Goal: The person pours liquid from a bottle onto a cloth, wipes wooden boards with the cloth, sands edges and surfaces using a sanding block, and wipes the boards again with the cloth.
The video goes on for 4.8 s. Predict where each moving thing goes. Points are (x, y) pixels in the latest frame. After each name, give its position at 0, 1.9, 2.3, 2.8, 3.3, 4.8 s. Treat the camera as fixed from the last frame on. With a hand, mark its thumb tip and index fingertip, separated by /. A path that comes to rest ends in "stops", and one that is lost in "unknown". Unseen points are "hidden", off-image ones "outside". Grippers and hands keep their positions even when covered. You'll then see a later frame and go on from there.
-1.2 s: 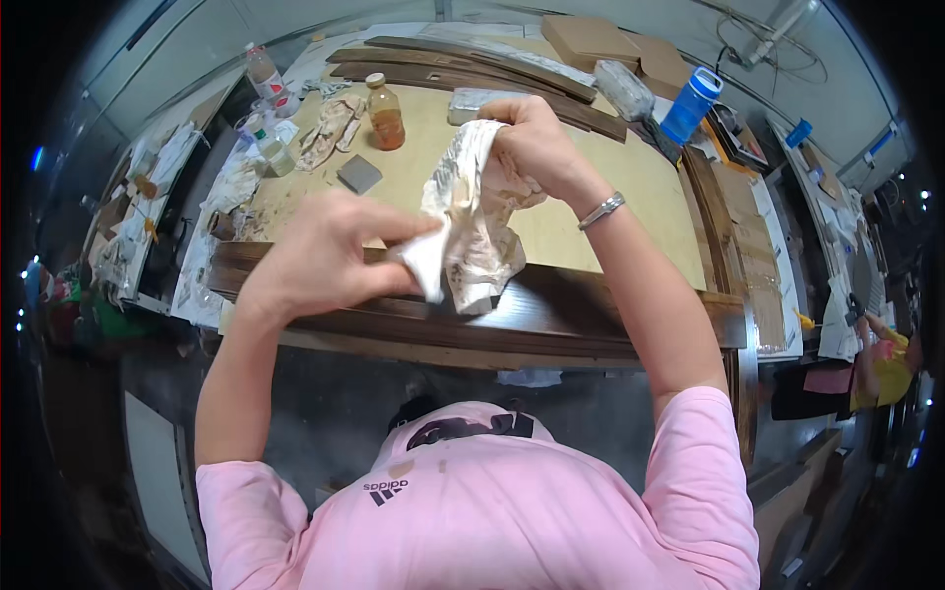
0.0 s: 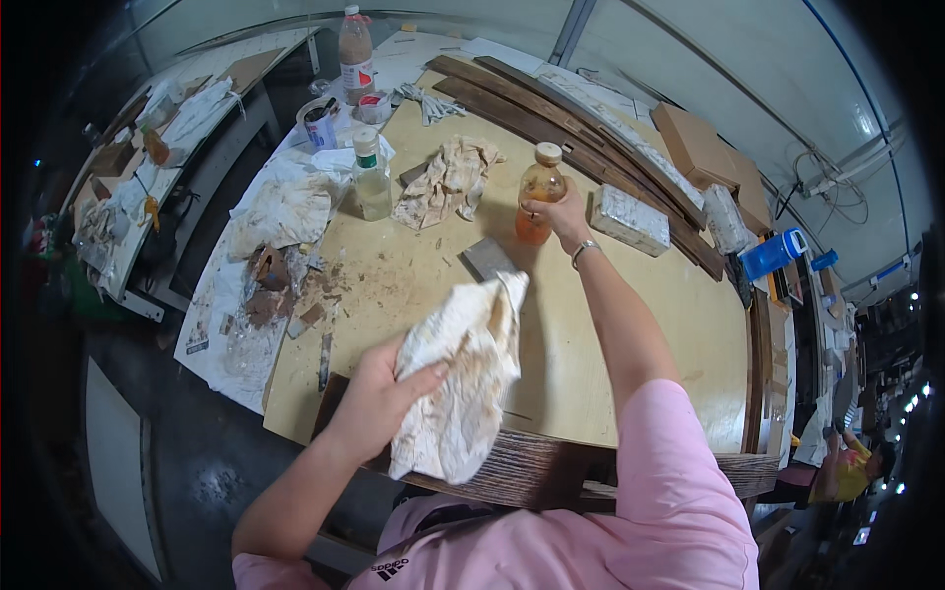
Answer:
stained white cloth: (461, 376) (490, 372) (475, 350) (475, 415) (496, 441) (465, 408)
dark wooden board with rectangular cutout: (546, 469) (546, 469) (546, 469) (639, 481) (661, 480) (666, 481)
left hand: (446, 371)/(455, 341) (478, 335)/(494, 308) (465, 313)/(481, 288) (506, 471)/(519, 421) (543, 470)/(530, 431) (500, 443)/(505, 405)
right hand: (524, 203)/(542, 183) (537, 219)/(555, 189) (612, 303)/(609, 272) (689, 511)/(700, 436) (679, 495)/(699, 444) (681, 492)/(698, 447)

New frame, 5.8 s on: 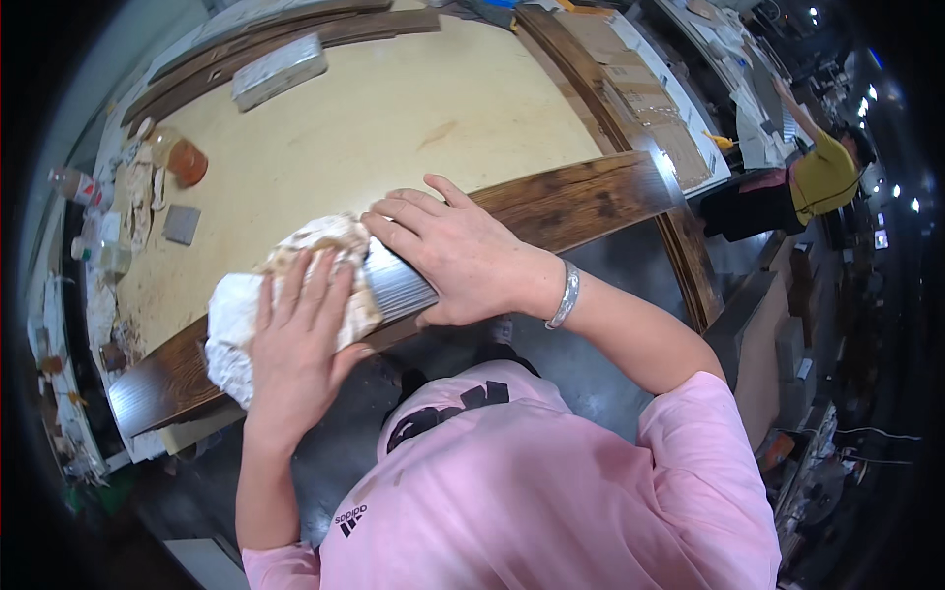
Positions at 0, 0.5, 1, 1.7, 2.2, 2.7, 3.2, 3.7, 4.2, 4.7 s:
stained white cloth: (288, 302) (323, 275) (532, 163) (546, 178) (546, 178) (546, 178) (546, 178) (546, 178) (549, 170) (303, 234)
dark wooden board with rectangular cutout: (399, 280) (478, 234) (439, 258) (418, 249) (417, 251) (411, 255) (417, 241) (432, 240) stops
left hand: (360, 357)/(347, 267) (413, 282)/(403, 222) (573, 244)/(593, 190) (585, 241)/(566, 245) (780, 348)/(750, 336) (749, 355)/(727, 336) (748, 323)/(743, 296) (597, 185)/(602, 132) (579, 176)/(569, 144) (282, 349)/(228, 281)
right hand: (419, 308)/(376, 222) (630, 238)/(607, 142) (633, 224)/(611, 146) (643, 215)/(612, 139) (649, 208)/(622, 133) (653, 205)/(625, 130) (650, 205)/(626, 128) (657, 208)/(640, 134) (615, 345)/(604, 332) (593, 398)/(577, 390)

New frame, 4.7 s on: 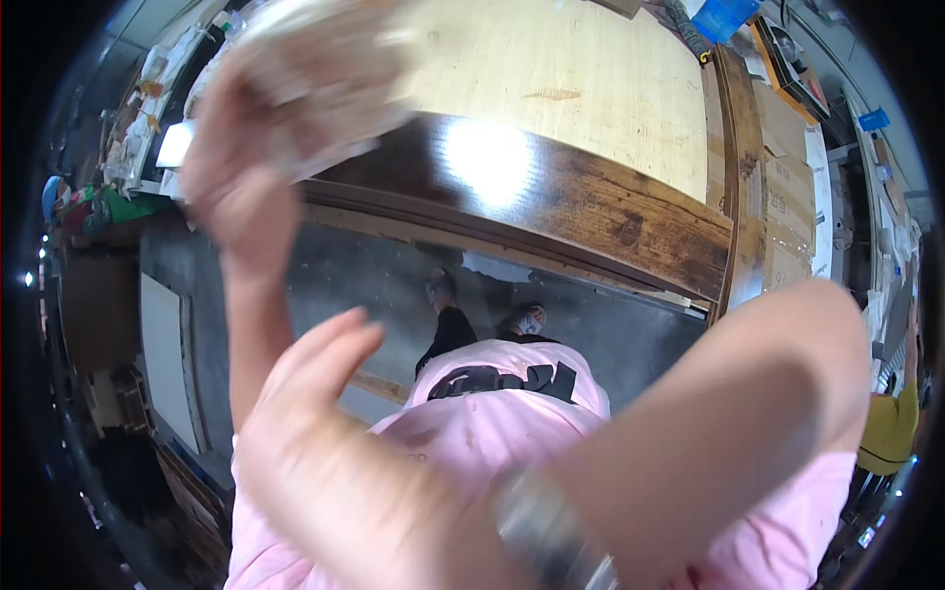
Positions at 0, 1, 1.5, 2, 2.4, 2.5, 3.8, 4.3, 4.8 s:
stained white cloth: (317, 81) (339, 163) (350, 158) (274, 162) (274, 173) (262, 200) (212, 113) (219, 104) (219, 106)
bottle of amber liquid: (340, 1) (340, 1) (340, 1) (340, 1) (340, 1) (340, 1) (286, 7) (266, 30) (292, 18)
dark wooden board with rectangular cutout: (450, 159) (411, 165) (410, 168) (394, 153) (383, 153) (378, 150) (312, 141) stops
left hand: (235, 144)/(224, 79) (349, 188)/(365, 165) (371, 190)/(381, 162) (322, 149)/(304, 109) (279, 168)/(284, 149) (256, 172)/(269, 150) (195, 103)/(216, 85) (211, 84)/(232, 68) (209, 88)/(230, 72)
right hand: (425, 394)/(396, 360) (490, 219)/(495, 128) (494, 230)/(493, 124) (494, 215)/(497, 124) (492, 222)/(491, 127) (495, 220)/(495, 123) (286, 23)/outside (289, 18)/(275, 7) (309, 26)/(304, 1)

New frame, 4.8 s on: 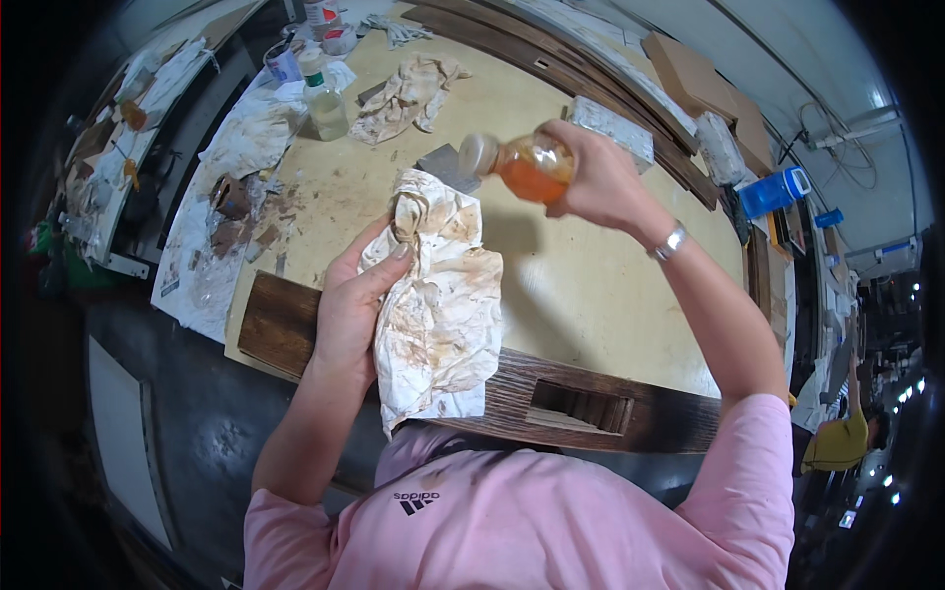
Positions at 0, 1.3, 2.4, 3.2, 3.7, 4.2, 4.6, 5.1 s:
stained white cloth: (439, 299) (309, 338) (750, 394) (708, 401) (758, 418) (742, 422) (716, 415) (609, 406)
bottle of amber liquid: (524, 165) (560, 141) stops
dark wooden board with rectangular cutout: (642, 416) (627, 407) (674, 418) (736, 426) (715, 417) (715, 426) (719, 426) (646, 409)
left hand: (409, 250)/(414, 212) (311, 321)/(302, 292) (728, 432)/(747, 395) (690, 427)/(712, 397) (742, 452)/(755, 448) (721, 446)/(742, 439) (696, 440)/(716, 418) (574, 430)/(599, 409)
right hand: (554, 199)/(544, 146) (648, 436)/(680, 383) (761, 424)/(783, 400) (779, 430)/(766, 404) (779, 422)/(762, 395) (777, 422)/(762, 399) (760, 429)/(784, 406) (653, 443)/(689, 400)

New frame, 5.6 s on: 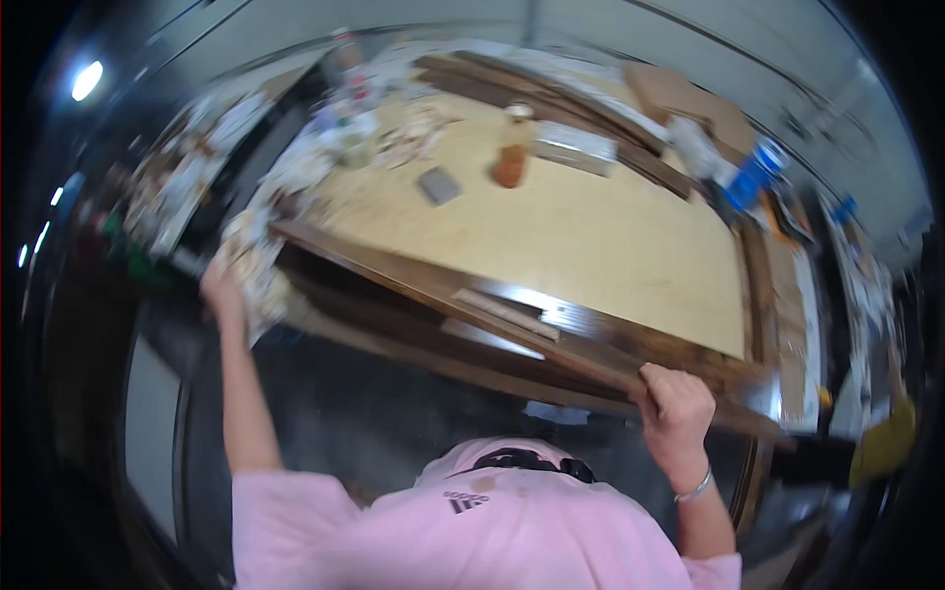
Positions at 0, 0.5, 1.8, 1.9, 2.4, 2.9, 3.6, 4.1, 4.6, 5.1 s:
stained white cloth: (254, 273) (511, 276) (587, 301) (587, 304) (407, 273) (268, 240) (323, 270) (309, 270) (234, 329) (249, 322)
dark wooden board with rectangular cutout: (569, 348) (800, 357) (760, 374) (758, 367) (735, 274) stops
dark wooden board with rectangular cutout: (576, 324) (576, 324) (521, 355) (517, 359) (547, 338) (547, 338) (529, 331) (500, 314) stops
thin worn sanding block: hidden hidden hidden hidden hidden (239, 224) (297, 203) (336, 177) (297, 238) (320, 211)
left hand: (229, 264)/(225, 251) (475, 276)/(490, 257) (584, 299)/(588, 284) (582, 303)/(592, 286) (363, 277)/(369, 242) (239, 248)/(250, 241) (289, 227)/(287, 212) (317, 281)/(309, 242) (204, 333)/(200, 317) (225, 319)/(223, 305)
right hand: (638, 400)/(642, 372) (812, 406)/(810, 416) (744, 395)/(773, 388) (744, 394)/(772, 384) (809, 372)/(815, 366) (309, 271)/(374, 215) (329, 281)/(316, 242) (334, 183)/(343, 161) (304, 241)/(294, 232) (318, 216)/(321, 208)

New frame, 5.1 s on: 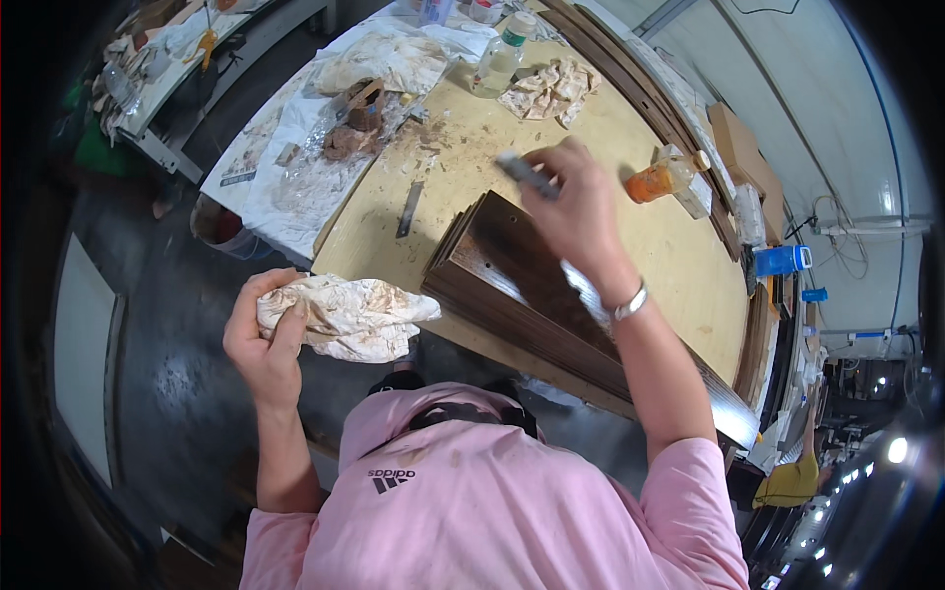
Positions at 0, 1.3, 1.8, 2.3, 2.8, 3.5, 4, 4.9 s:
stained white cloth: (349, 317) (388, 168) (351, 180) (534, 232) (612, 311) (558, 270) (538, 255) (526, 242)
dark wooden board with rectangular cutout: (605, 324) (605, 324) (605, 324) (660, 380) (629, 365) (625, 350) (623, 349) (622, 342)
thin worn sanding block: (529, 176) (524, 189) (643, 295) (730, 382) (749, 414) (753, 411) (742, 456) (748, 454)
left hand: (293, 303)/(286, 273) (361, 169)/(362, 146) (326, 185)/(333, 149) (502, 223)/(532, 181) (608, 303)/(626, 280) (565, 272)/(566, 240) (542, 255)/(545, 226) (532, 238)/(534, 212)
right hand: (527, 183)/(529, 171) (520, 202)/(538, 197) (637, 304)/(644, 310) (726, 380)/(728, 388) (741, 406)/(740, 411) (754, 407)/(752, 411) (739, 456)/(739, 453) (740, 453)/(745, 454)

